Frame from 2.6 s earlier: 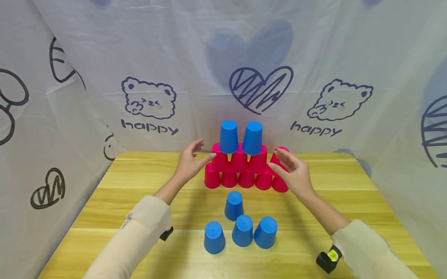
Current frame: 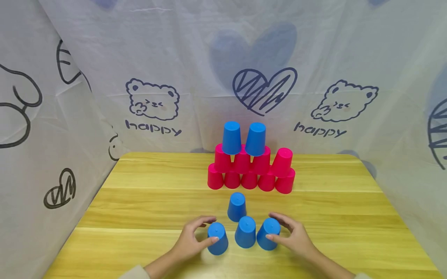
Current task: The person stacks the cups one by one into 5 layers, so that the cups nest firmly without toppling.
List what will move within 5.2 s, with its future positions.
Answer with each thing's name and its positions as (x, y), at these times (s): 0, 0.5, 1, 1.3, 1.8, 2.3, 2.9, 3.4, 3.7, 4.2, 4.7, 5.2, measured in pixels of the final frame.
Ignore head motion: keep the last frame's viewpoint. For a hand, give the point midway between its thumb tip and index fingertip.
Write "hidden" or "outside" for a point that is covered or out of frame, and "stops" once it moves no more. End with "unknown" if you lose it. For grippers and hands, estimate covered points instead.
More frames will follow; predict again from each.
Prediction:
blue plastic cup: (268, 234) (269, 234) (269, 233) (269, 234) (273, 227) (273, 222) (272, 216) (273, 205) (273, 198) (275, 189) (278, 177) (277, 166)
blue plastic cup: (217, 239) (217, 238) (218, 238) (217, 237) (218, 233) (220, 230) stops
left hand: (217, 223) (218, 226) (219, 227) (219, 226) (220, 222) (222, 219) stops
right hand: (264, 219) (265, 222) (266, 223) (266, 223) (269, 216) (270, 212) (270, 206) (271, 196) (271, 189) (274, 179) (276, 168) (275, 157)

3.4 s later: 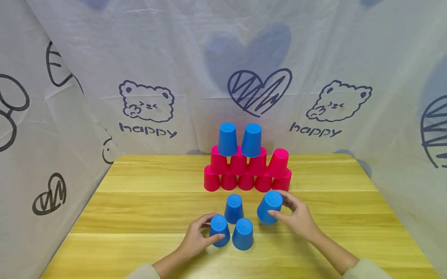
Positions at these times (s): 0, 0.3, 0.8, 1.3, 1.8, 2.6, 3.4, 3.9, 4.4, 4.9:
blue plastic cup: (270, 207) (270, 200) (272, 190) (275, 178) (273, 167) (277, 151) (275, 144) stops
right hand: (268, 198) (268, 190) (270, 180) (273, 169) (271, 158) (275, 142) (273, 135) (271, 134) (272, 133) (277, 132)

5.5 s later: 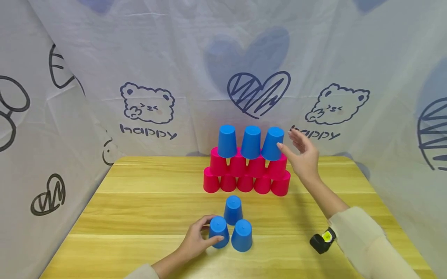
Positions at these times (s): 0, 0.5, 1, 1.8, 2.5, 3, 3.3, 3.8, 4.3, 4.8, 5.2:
blue plastic cup: (219, 232) (216, 230) (215, 221) (212, 212) (205, 194) (199, 182) (201, 177) (207, 170) (214, 156) (220, 145) (224, 138)
blue plastic cup: (242, 236) (242, 236) (242, 236) (242, 236) (242, 236) (242, 236) (242, 236) (241, 235) (241, 235) (242, 234) (244, 226)
left hand: (221, 221) (218, 218) (216, 211) (213, 202) (206, 185) (200, 174) (202, 169) (208, 161) (213, 149) (219, 138) (223, 131)
right hand: (281, 137) (276, 150) (270, 165) (259, 190) (249, 205) (245, 216) (242, 221) (239, 225) (239, 225) (240, 224) (242, 216)

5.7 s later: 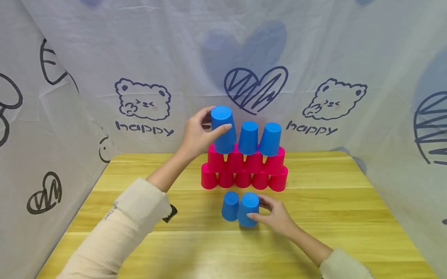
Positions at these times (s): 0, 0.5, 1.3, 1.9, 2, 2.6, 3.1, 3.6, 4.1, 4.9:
blue plastic cup: (223, 126) (226, 121) (231, 118) (233, 119) (234, 119) (236, 115) stops
blue plastic cup: (249, 210) (249, 200) (255, 177) (262, 160) (263, 157) (265, 137) (269, 120) (269, 115) (264, 112) (264, 112)
left hand: (222, 119) (225, 113) (231, 112) (233, 111) (234, 111) (236, 106) (237, 104) (236, 103) (235, 103) (230, 106)
right hand: (246, 202) (247, 192) (253, 172) (262, 153) (263, 150) (264, 131) (268, 114) (267, 108) (262, 107) (263, 108)

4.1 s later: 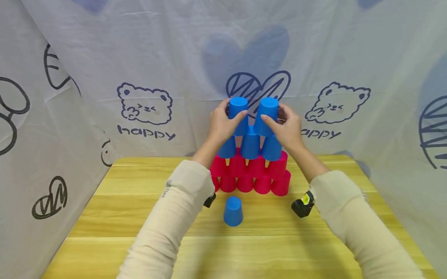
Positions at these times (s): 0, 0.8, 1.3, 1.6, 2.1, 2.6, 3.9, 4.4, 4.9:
left hand: (236, 107) (232, 110) (225, 116) (221, 125) (223, 146) (224, 170) (231, 204) stops

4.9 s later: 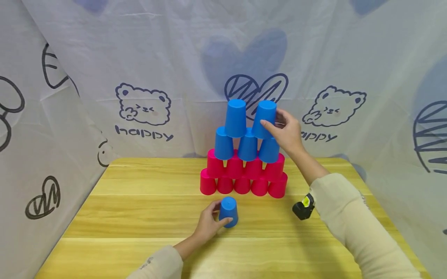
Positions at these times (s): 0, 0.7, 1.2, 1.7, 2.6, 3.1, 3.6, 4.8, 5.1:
blue plastic cup: (228, 212) (226, 207) (224, 199) (221, 179) (223, 165) (226, 151) (225, 133) (244, 96) (243, 89)
left hand: (227, 205) (225, 200) (222, 192) (218, 175) (220, 161) (222, 146) (220, 131) (237, 94) (238, 88)

